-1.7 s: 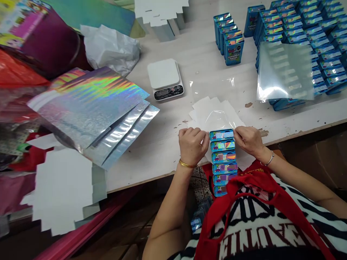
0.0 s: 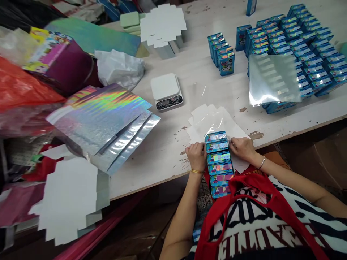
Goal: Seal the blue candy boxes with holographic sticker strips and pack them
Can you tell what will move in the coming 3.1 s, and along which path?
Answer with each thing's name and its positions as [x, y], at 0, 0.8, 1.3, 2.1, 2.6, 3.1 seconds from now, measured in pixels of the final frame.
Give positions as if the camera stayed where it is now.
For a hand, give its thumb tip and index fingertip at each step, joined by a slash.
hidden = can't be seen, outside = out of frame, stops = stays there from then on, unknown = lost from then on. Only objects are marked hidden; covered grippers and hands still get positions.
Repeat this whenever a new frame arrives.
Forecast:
tray of six blue candy boxes: [219, 164] [223, 172] [221, 163] [220, 128] [226, 125] [228, 126]
clear plastic sleeve: [214, 116] [216, 148] [218, 159] [220, 128] [226, 124] [228, 124]
left hand: [205, 145]/[205, 149] [214, 177]/[214, 181] [230, 183]/[229, 190] [191, 135]/[197, 136] [204, 137]/[202, 133] [208, 140]/[204, 133]
right hand: [231, 143]/[233, 146] [239, 166]/[241, 168] [248, 164]/[253, 166] [246, 123]/[251, 130] [255, 115]/[258, 122] [257, 114]/[258, 121]

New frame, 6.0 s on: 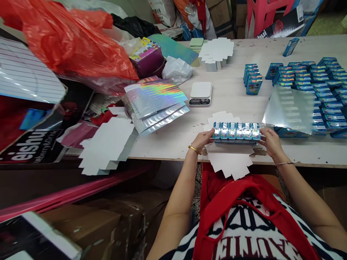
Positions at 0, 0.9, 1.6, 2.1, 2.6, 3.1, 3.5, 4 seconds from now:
tray of six blue candy boxes: [236, 133] [195, 162] outside outside outside hidden hidden hidden
clear plastic sleeve: [236, 132] [195, 159] outside outside outside hidden hidden hidden
white and blue cardboard tray blank: [230, 155] [230, 155] [230, 155] [230, 155] [230, 155] [228, 148] [230, 146] [231, 146]
left hand: [215, 128]/[215, 135] [125, 192]/[140, 189] outside unknown
right hand: [260, 129]/[264, 134] [217, 136]/[220, 140] [152, 241]/[153, 242] [148, 243]/[151, 242] [142, 254]/[145, 253] [253, 155]/[253, 154] [255, 153]/[253, 155] [257, 154]/[254, 154]

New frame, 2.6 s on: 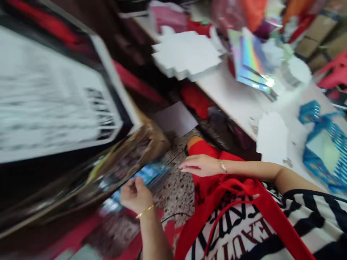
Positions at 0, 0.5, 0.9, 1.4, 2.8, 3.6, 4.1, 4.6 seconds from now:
white and blue cardboard tray blank: [273, 139] [276, 144] [272, 144] [273, 144] [276, 152] [280, 149] [279, 145] [284, 142]
left hand: [144, 173]/[145, 173] [260, 157]/[266, 151] [262, 154]/[261, 151] [264, 164]/[263, 154] [270, 157]/[266, 158] [282, 159]/[274, 159] [279, 154]/[273, 154] [283, 156]/[276, 155]
right hand: [184, 170]/[182, 171] [303, 161]/[295, 161] [294, 162]/[287, 162] [296, 163]/[287, 162] [285, 175]/[280, 170] [287, 168]/[281, 162] [279, 172]/[280, 163] [287, 165]/[295, 158]

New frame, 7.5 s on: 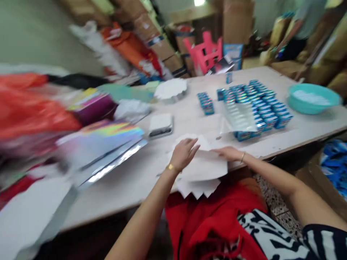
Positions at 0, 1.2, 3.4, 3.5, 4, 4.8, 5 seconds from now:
white and blue cardboard tray blank: [205, 163] [207, 169] [205, 152] [203, 153] [199, 157] [196, 162] [199, 158]
left hand: [199, 149]/[200, 147] [198, 162]/[199, 161] unknown

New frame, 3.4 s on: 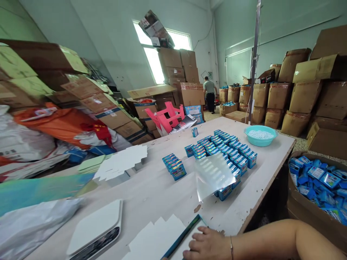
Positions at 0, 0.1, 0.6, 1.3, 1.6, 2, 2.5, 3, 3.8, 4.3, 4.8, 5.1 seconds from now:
white and blue cardboard tray blank: [187, 242] [184, 245] [179, 256] outside [178, 259] [190, 257] [192, 237] [192, 236] [191, 233] [192, 232] [193, 236] [190, 238]
right hand: outside/[181, 250] outside/[184, 254] [193, 256]/[195, 254] outside/[192, 256] [197, 252]/[196, 248] outside [210, 259]/[210, 259] outside outside/[202, 258] outside [210, 248]/[209, 225] [208, 250]/[205, 232]

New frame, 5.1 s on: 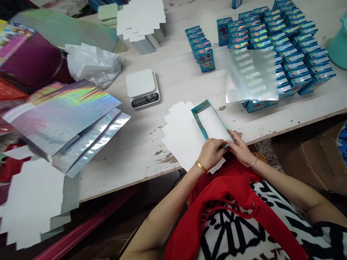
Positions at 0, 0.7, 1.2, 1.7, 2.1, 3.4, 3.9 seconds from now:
white and blue cardboard tray blank: [212, 126] [209, 121] [219, 109] [219, 107] [218, 107] [214, 114] [214, 114]
bunch of three blue candy boxes: [205, 58] [205, 58] [205, 58] [205, 57] [204, 57] [209, 96] [209, 96]
single blue candy box: [223, 31] [223, 31] [223, 31] [223, 31] [223, 31] [222, 28] [189, 25]
left hand: [226, 149]/[227, 149] [221, 145]/[225, 143] [212, 67]/[207, 56] [210, 64]/[202, 39] [203, 62]/[198, 28] [218, 31]/[221, 24] [191, 26]/[189, 29]
right hand: [226, 141]/[225, 128] [225, 135]/[224, 124] [227, 121]/[230, 114] [220, 120]/[230, 105] [224, 119]/[228, 106] unknown

